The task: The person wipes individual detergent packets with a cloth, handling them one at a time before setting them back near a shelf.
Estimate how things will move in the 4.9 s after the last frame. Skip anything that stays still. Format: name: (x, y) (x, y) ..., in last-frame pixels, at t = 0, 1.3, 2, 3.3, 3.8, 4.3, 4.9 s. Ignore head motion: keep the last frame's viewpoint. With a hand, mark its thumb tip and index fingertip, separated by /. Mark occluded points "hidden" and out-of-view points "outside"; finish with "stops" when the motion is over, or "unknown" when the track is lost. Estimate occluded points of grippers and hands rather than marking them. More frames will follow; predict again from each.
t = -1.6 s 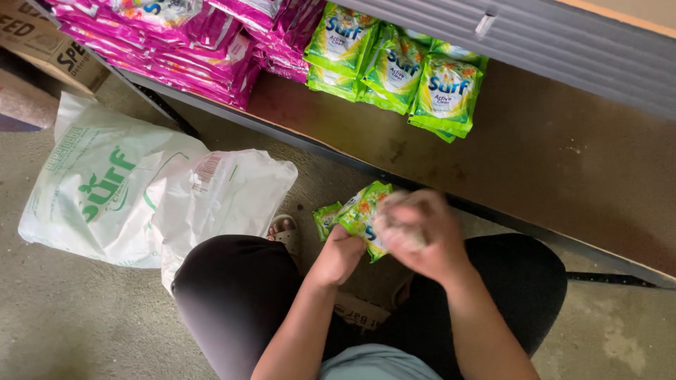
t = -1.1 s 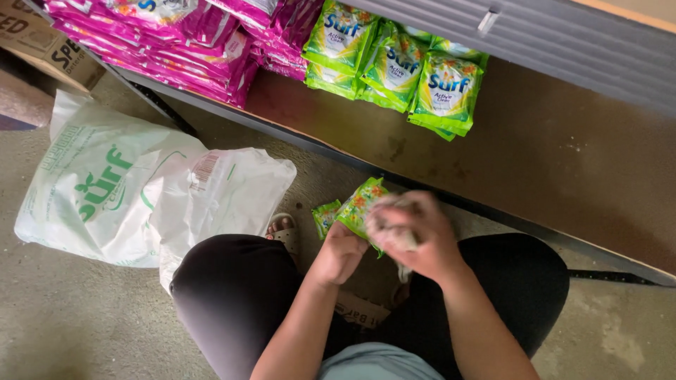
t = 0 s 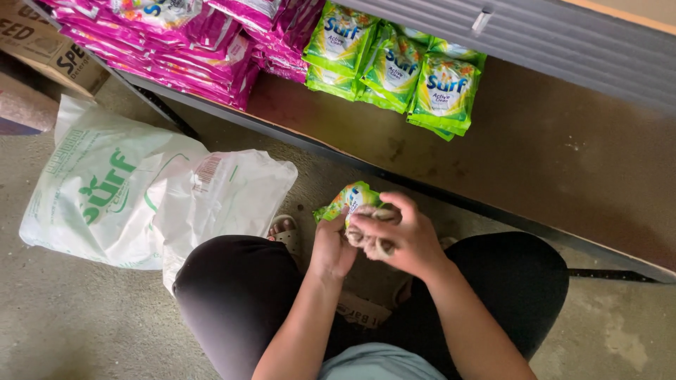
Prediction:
strip of green Surf detergent sachets: (351, 204) (351, 217) (348, 222) (387, 231) (377, 223) (376, 221) (361, 212)
beige and pink wiping cloth: (374, 230) (387, 218) (384, 225) (431, 241) (422, 231) (416, 225) (374, 226)
left hand: (345, 209)/(353, 205) (374, 226)/(403, 238) (383, 238)/(386, 225) (385, 232)/(387, 228) (362, 214)/(373, 228) (372, 220)/(370, 216) (355, 203)/(357, 228)
right hand: (369, 241)/(358, 222) (370, 217)/(375, 198) (377, 229)/(374, 206) (408, 237)/(402, 206) (394, 225)/(401, 193) (398, 219)/(399, 190) (360, 234)/(361, 206)

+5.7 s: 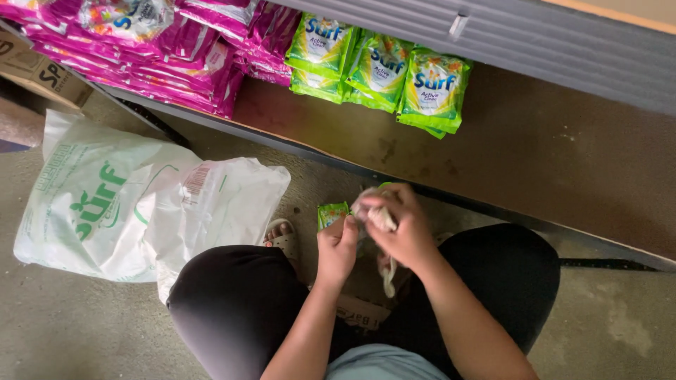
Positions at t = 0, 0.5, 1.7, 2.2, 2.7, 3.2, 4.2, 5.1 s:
strip of green Surf detergent sachets: (349, 217) (356, 218) (373, 203) (364, 199) (361, 196) (346, 188) (331, 189) (332, 194)
beige and pink wiping cloth: (379, 222) (394, 208) (415, 228) (384, 216) (376, 221) (373, 223) (355, 228) (394, 216)
left hand: (351, 220)/(351, 247) (338, 213)/(341, 237) (384, 238)/(385, 230) (372, 240)/(372, 235) (370, 237)/(371, 233) (358, 219)/(363, 207) (311, 207)/(327, 202) (310, 198)/(330, 188)
right hand: (364, 220)/(363, 202) (380, 202)/(383, 183) (401, 195)/(401, 167) (368, 219)/(368, 197) (358, 223)/(359, 201) (352, 227)/(357, 199) (349, 223)/(346, 207) (378, 204)/(399, 179)

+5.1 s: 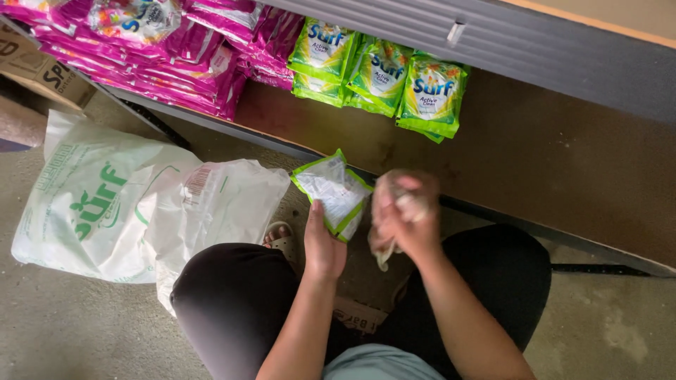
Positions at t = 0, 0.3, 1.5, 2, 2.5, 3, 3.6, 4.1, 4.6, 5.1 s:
strip of green Surf detergent sachets: (334, 194) (327, 193) (326, 194) (341, 190) (349, 205) (351, 213) (348, 212) (340, 209) (346, 210) (349, 210)
beige and pink wiping cloth: (395, 214) (369, 212) (369, 210) (393, 226) (389, 226) (386, 211) (387, 212) (368, 212) (386, 207) (407, 229)
left hand: (313, 198)/(331, 189) (307, 200)/(333, 193) (306, 199)/(331, 194) (330, 205)/(342, 182) (348, 212)/(355, 204) (335, 203)/(356, 203) (315, 204)/(347, 197) (312, 202)/(347, 193) stops
right hand: (379, 203)/(400, 178) (352, 209)/(355, 189) (352, 208)/(356, 186) (373, 213)/(380, 181) (377, 207)/(384, 174) (370, 192)/(381, 172) (378, 190)/(388, 169) (356, 211)/(361, 188) (375, 195)/(383, 173) (388, 206)/(382, 173)

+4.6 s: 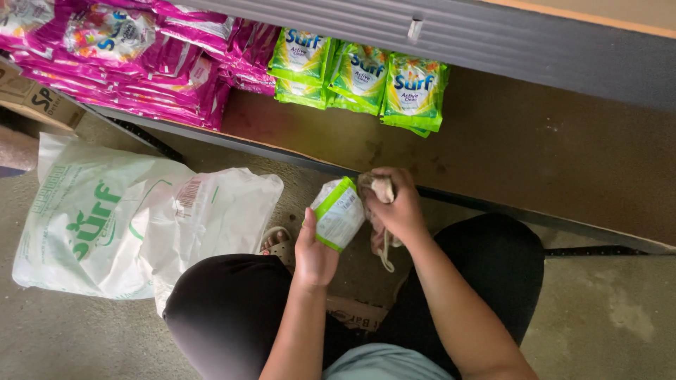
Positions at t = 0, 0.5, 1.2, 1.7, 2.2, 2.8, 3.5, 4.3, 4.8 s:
beige and pink wiping cloth: (379, 207) (399, 228) (384, 227) (365, 219) (356, 218) (375, 205) (363, 220) (395, 230) (391, 234)
left hand: (304, 209)/(335, 201) (301, 206)/(335, 198) (341, 209)/(353, 203) (314, 215)/(351, 204) (298, 220)/(333, 213) (289, 208)/(334, 197) (287, 206)/(332, 197) (288, 205)/(335, 197) (327, 203)/(353, 198)
right hand: (368, 196)/(374, 174) (379, 206)/(372, 174) (364, 213)/(365, 184) (345, 219)/(349, 200) (340, 222)/(340, 204) (359, 198)/(363, 180) (350, 225)/(344, 206) (385, 206)/(379, 164) (372, 221)/(368, 197)

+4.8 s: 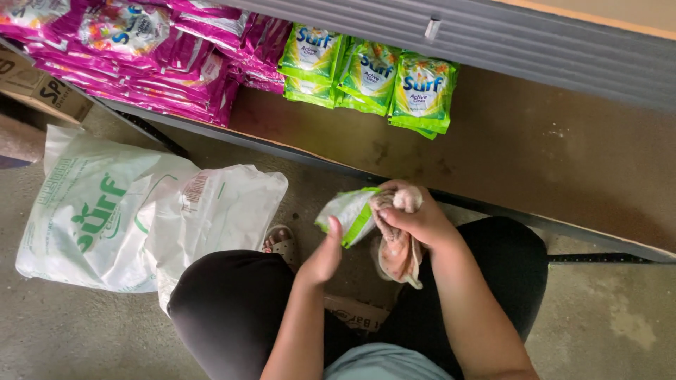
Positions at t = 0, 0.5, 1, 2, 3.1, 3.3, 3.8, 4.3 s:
strip of green Surf detergent sachets: (350, 215) (358, 211) (354, 212) (345, 200) (347, 212) (339, 212) (338, 212) (351, 210)
beige and pink wiping cloth: (397, 234) (396, 227) (382, 206) (346, 233) (383, 223) (380, 224) (394, 233) (390, 222)
left hand: (335, 201)/(360, 198) (345, 213)/(369, 216) (321, 213)/(358, 201) (299, 207)/(342, 201) (303, 207)/(341, 197) (299, 207)/(340, 194) (296, 202)/(332, 186) (317, 209)/(354, 195)
right hand: (379, 221)/(375, 197) (377, 205)/(380, 173) (359, 196)/(368, 180) (341, 240)/(343, 229) (363, 200)/(368, 185) (356, 213)/(366, 192) (370, 206)/(370, 196) (370, 204)/(377, 187)

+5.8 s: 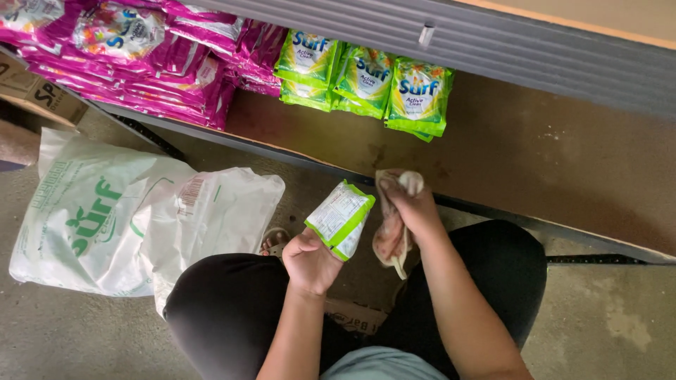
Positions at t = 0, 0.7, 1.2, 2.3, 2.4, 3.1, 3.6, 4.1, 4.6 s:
strip of green Surf detergent sachets: (340, 218) (359, 217) (353, 221) (346, 210) (349, 214) (348, 210) (350, 216) stops
beige and pink wiping cloth: (394, 220) (398, 233) (390, 223) (365, 229) (379, 215) (364, 231) (379, 218) (370, 220) (382, 221)
left hand: (313, 246)/(338, 206) (348, 226)/(359, 216) (327, 226)/(364, 230) (300, 224)/(363, 214) (298, 221)/(364, 214) (305, 227)/(362, 226) (309, 223)/(371, 221) (309, 222)/(369, 224) (296, 231)/(367, 220)
right hand: (384, 186)/(387, 187) (393, 202)/(387, 174) (373, 201)/(380, 179) (342, 222)/(348, 211) (367, 198)/(374, 186) (347, 223)/(350, 210) (363, 205)/(366, 194) (358, 216)/(358, 203) (364, 207)/(370, 192)

